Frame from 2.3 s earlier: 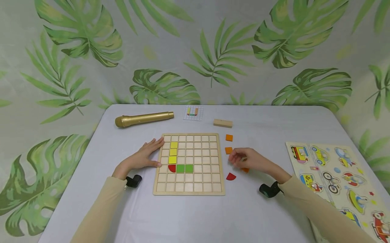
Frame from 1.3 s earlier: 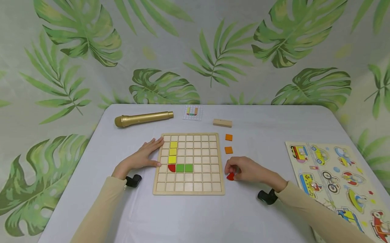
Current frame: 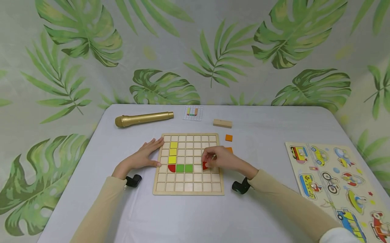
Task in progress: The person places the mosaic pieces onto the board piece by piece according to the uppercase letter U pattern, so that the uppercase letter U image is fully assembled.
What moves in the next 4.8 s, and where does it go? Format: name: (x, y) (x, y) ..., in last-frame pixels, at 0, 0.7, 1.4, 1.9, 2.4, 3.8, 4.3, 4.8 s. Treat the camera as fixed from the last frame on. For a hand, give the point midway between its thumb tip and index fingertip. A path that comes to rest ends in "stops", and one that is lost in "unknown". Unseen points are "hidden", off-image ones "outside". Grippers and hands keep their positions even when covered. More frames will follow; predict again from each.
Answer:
red quarter-circle tile: (205, 165) (196, 168) stops
orange square tile: (245, 168) (245, 168) (245, 168) (245, 168) (245, 168) (242, 166) (229, 161) (208, 158)
right hand: (207, 163) (197, 166) (207, 160) (230, 155) (245, 154) (244, 164) (231, 158) (209, 155)

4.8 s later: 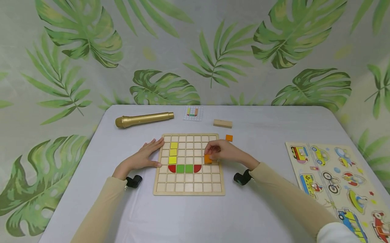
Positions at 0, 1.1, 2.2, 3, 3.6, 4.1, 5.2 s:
orange square tile: (208, 159) (197, 160) stops
orange square tile: (229, 150) (229, 150) (229, 150) (229, 150) (229, 151) (219, 150) (198, 153)
right hand: (210, 156) (201, 157) (236, 143) (234, 148) (232, 150) (222, 146) (200, 149)

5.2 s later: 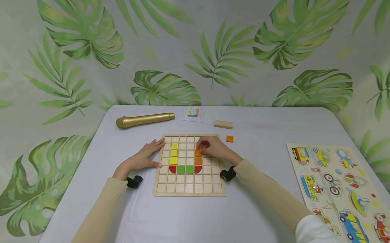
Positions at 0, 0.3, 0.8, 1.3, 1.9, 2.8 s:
right hand: (201, 149) (210, 143) (232, 131) (235, 133) (232, 138) unknown

